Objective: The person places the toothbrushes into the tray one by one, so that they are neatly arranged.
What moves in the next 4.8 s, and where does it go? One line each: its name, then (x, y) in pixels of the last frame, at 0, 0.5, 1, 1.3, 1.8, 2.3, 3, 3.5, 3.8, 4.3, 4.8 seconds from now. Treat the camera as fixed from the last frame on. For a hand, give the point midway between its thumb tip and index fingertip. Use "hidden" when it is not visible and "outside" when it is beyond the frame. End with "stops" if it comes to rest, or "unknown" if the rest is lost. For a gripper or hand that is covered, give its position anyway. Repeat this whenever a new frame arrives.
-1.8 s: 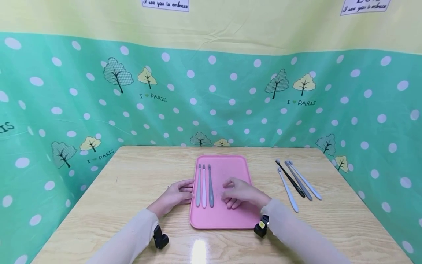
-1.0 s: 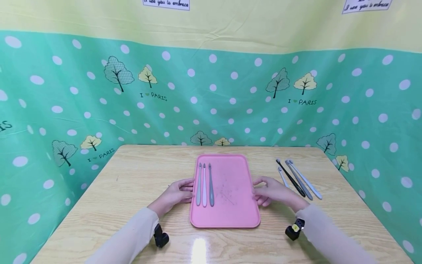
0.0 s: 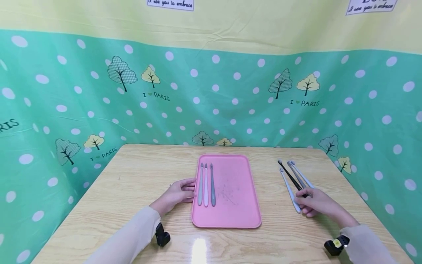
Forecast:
light blue toothbrush: (290, 191) (290, 191) (289, 191) (289, 191) (286, 189) (276, 185) (250, 180) (236, 180) (228, 183) (222, 185) (220, 185)
right hand: (295, 199) (294, 201) (290, 201) (290, 202) (288, 200) (276, 195) (250, 192) (235, 193) (227, 195) (220, 196) (217, 196)

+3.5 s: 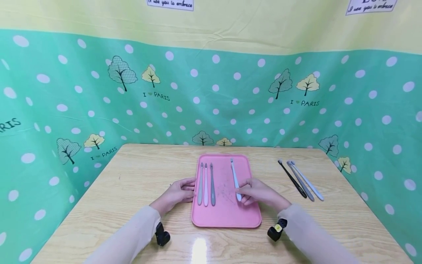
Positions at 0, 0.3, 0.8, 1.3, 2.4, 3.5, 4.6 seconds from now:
light blue toothbrush: (235, 180) (227, 182) (222, 184) stops
right hand: (235, 192) (227, 194) (220, 195) (217, 196) (217, 194) (218, 192) (246, 182)

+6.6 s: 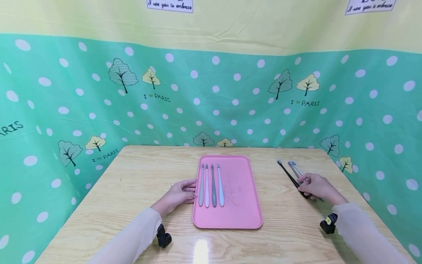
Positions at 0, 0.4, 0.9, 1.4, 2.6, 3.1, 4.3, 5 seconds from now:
black toothbrush: (292, 179) (290, 179) (289, 179) (286, 177) (257, 177) (246, 178) (230, 184) (228, 186)
right hand: (299, 187) (296, 190) (295, 190) (292, 188) (259, 188) (246, 190) (229, 197) (228, 195)

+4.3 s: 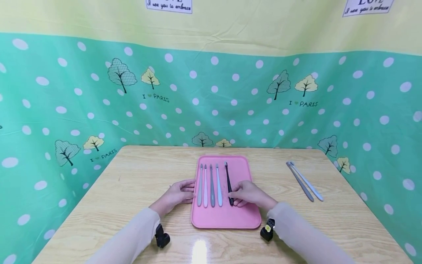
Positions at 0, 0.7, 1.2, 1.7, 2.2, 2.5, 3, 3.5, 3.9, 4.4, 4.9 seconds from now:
right hand: (227, 197) (227, 195) (226, 194) (226, 194) (226, 193) (229, 191) (241, 186) (257, 185) (275, 184) (297, 182) (308, 188)

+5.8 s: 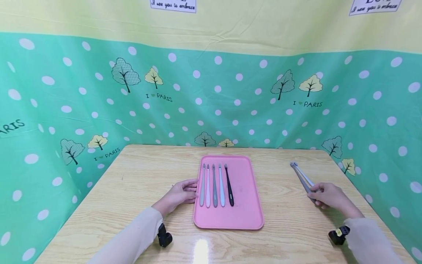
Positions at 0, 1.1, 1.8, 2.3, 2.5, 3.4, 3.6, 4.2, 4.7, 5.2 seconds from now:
gray toothbrush: (303, 183) (296, 181) (284, 179) (269, 179) (261, 180) (240, 184) (238, 184) stops
right hand: (309, 194) (304, 195) (287, 192) (271, 193) (264, 193) (242, 197) (240, 197) (237, 196) stops

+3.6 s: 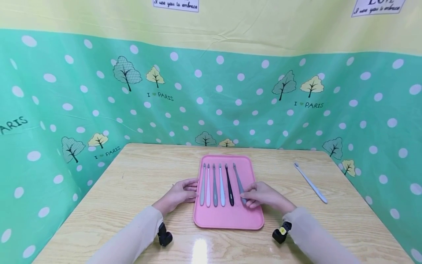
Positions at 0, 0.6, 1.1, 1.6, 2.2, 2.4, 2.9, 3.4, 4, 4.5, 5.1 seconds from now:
right hand: (240, 197) (237, 196) (236, 194) (236, 193) (236, 193) (238, 192) (248, 186) (265, 184) (292, 181) (309, 184) (317, 189)

